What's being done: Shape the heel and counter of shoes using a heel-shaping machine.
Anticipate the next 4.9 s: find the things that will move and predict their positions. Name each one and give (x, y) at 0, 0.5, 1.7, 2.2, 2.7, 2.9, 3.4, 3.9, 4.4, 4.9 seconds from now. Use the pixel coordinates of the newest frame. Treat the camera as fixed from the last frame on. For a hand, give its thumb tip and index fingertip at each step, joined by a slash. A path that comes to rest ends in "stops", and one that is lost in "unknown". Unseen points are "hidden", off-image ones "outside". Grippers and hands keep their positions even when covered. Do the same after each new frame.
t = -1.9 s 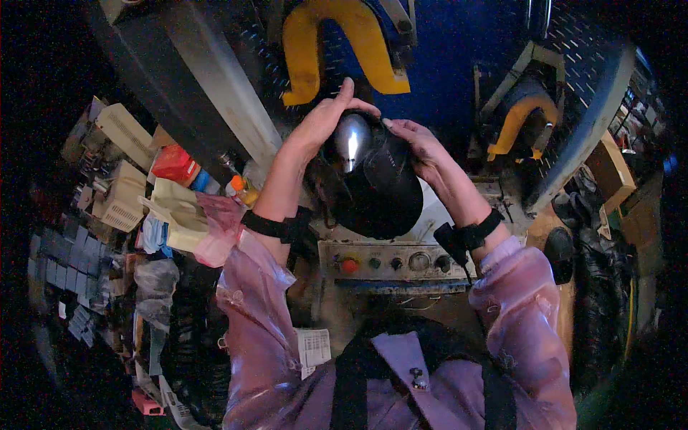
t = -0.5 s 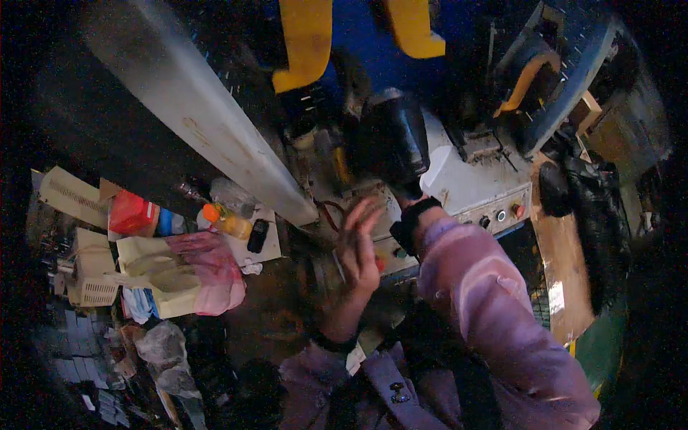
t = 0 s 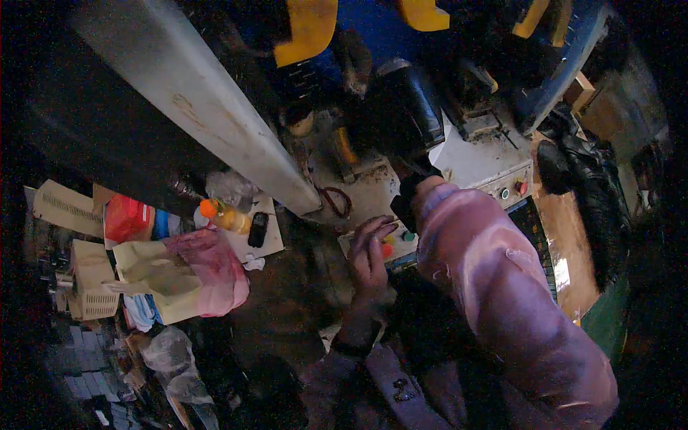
black leather shoe upper: (406, 110) (405, 110) (390, 108) hidden hidden hidden hidden hidden hidden hidden
black leather shoe upper: hidden (534, 82) (534, 82) (525, 76) (576, 206) (573, 170) (553, 167) (549, 163) stops
left hand: (375, 236)/(388, 226) (369, 261)/(382, 252) (414, 257)/(414, 254) (544, 100)/(543, 84) (585, 198)/(593, 186) (583, 203)/(581, 191) (561, 199)/(562, 196) (539, 219)/(543, 210) (357, 353)/(348, 346) (277, 409)/(270, 404)
right hand: (396, 129)/(400, 121) (392, 125)/(400, 116) (381, 121)/(383, 120) (550, 169)/(543, 168) (589, 190)/(581, 191) (592, 184)/(585, 180) (581, 190)/(580, 188) (560, 173)/(558, 173) (559, 157)/(560, 152) (416, 242)/(408, 242)

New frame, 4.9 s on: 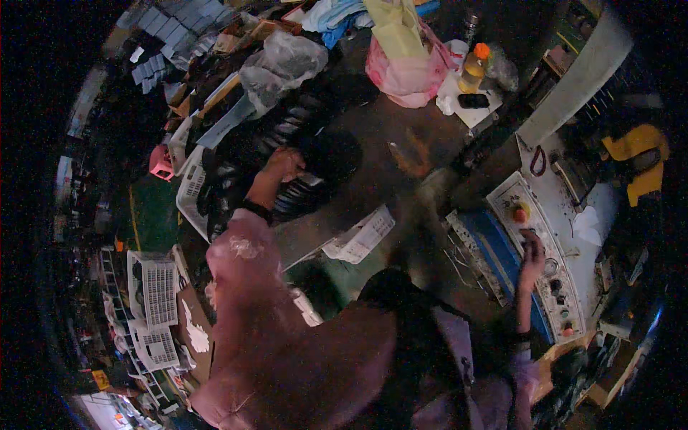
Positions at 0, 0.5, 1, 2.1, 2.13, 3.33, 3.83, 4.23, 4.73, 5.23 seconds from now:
black leather shoe upper: hidden hidden hidden hidden hidden (610, 141) (610, 141) (610, 141) (586, 263) (582, 349)
black leather shoe upper: (323, 159) (459, 238) (572, 347) (625, 332) (623, 333) (625, 279) (628, 268) (632, 271) hidden hidden
left hand: (300, 172)/(302, 164) (464, 237)/(468, 229) (580, 333)/(579, 330) unknown
right hand: (530, 243)/(526, 236) (459, 254)/(455, 235) (574, 363)/(577, 356) (609, 354)/(609, 336) (607, 352)/(607, 334) (608, 284)/(609, 281) (621, 263)/(623, 265) (620, 262)/(621, 259) (605, 292)/(596, 279) (574, 380)/(581, 366)

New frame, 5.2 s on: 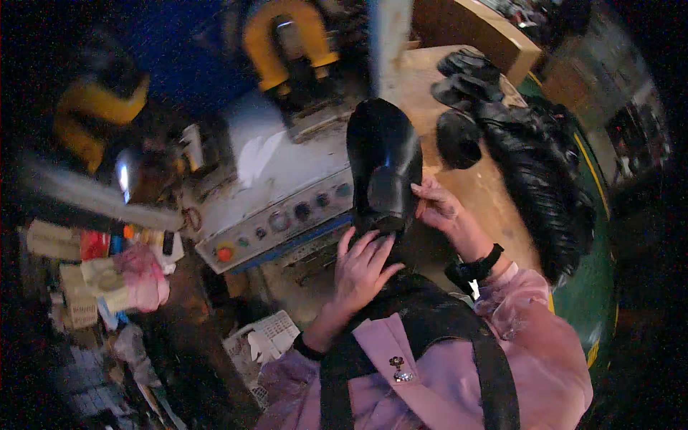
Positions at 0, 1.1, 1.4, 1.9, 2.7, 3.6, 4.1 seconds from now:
black leather shoe upper: (384, 167) (458, 139) stops
black leather shoe upper: hidden hidden hidden (199, 374) (193, 329) (165, 192) (165, 198)
left hand: (392, 257)/(393, 240) (422, 219)/(424, 209) (326, 280)/(321, 273) (196, 387)/(192, 382) (184, 327)/(184, 315) (115, 150)/(129, 145) (99, 143)/(135, 134)
right hand: (414, 189)/(400, 173) (469, 145)/(470, 139) (470, 133)/(474, 125) (338, 194)/(332, 183) (198, 330)/(204, 319) (151, 124)/(154, 138) (196, 141)/(187, 150)

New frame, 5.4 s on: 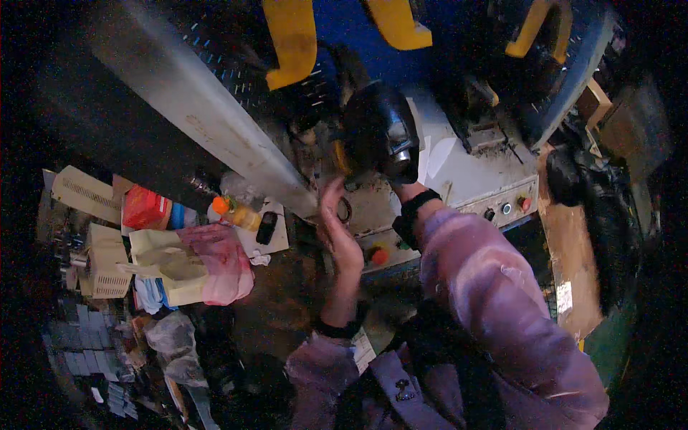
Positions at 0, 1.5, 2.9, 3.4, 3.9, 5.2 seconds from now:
black leather shoe upper: hidden (537, 104) (596, 189) (579, 175) (558, 178) (563, 176)
black leather shoe upper: (382, 131) (343, 130) hidden hidden hidden hidden
left hand: (322, 207)/(335, 176) (389, 249)/(396, 243) (580, 211)/(584, 206) (571, 200)/(573, 197) (510, 264)/(510, 256) (254, 375)/(251, 369)
right hand: (388, 140)/(391, 126) (369, 129)/(371, 124) (590, 201)/(585, 195) (585, 202)/(586, 197) (568, 186)/(568, 176) (357, 321)/(346, 314)

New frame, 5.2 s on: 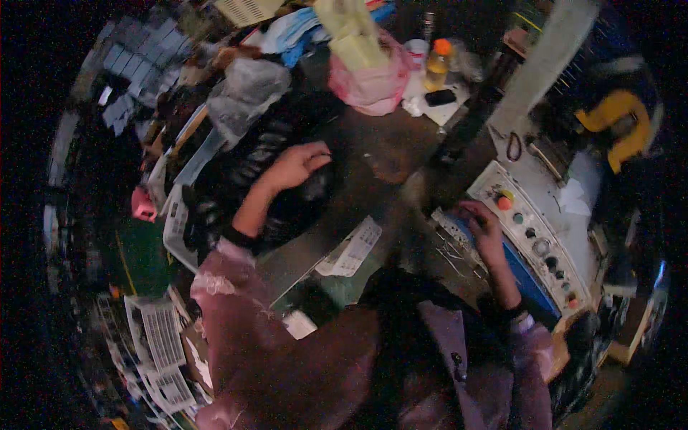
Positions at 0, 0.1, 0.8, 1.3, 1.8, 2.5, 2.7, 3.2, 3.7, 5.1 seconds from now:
black leather shoe upper: (312, 183) (358, 184) (570, 275) (642, 299) (624, 271) (626, 288) (628, 287) (634, 263) (615, 255) (627, 233)
left hand: (327, 162)/(327, 156) (375, 174)/(374, 167) (549, 301)/(546, 287) (652, 277)/(653, 273) (657, 224)/(654, 223) unknown
right hand: (463, 219)/(461, 205) (450, 210)/(453, 189) (551, 315)/(558, 301) (648, 306)/(645, 307) (653, 252)/(645, 257) (614, 310)/(607, 290) (614, 302)/(609, 281) (611, 253)/(608, 245) (602, 263)/(598, 254) (624, 226)/(620, 217)

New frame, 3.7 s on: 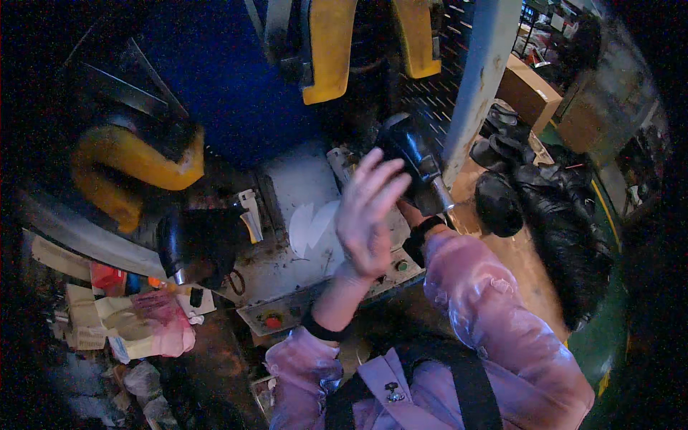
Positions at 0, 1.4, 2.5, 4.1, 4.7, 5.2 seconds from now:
black leather shoe upper: (199, 242) (199, 242) (466, 284) (489, 210) (494, 205) (494, 205)
black leather shoe upper: (412, 159) (402, 120) hidden hidden hidden hidden
black leather shoe upper: hidden hidden hidden hidden (216, 429) (256, 418)
left hand: (388, 220)/(405, 177) (193, 314)/(192, 307) (445, 338)/(444, 328) (265, 418)/(259, 412) outside/(204, 428) (253, 412)/(253, 404)
right hand: (410, 189)/(401, 186) (391, 124)/(381, 125) (473, 280)/(459, 272) (482, 210)/(486, 197) (298, 344)/(291, 340) (271, 429)/(275, 412)

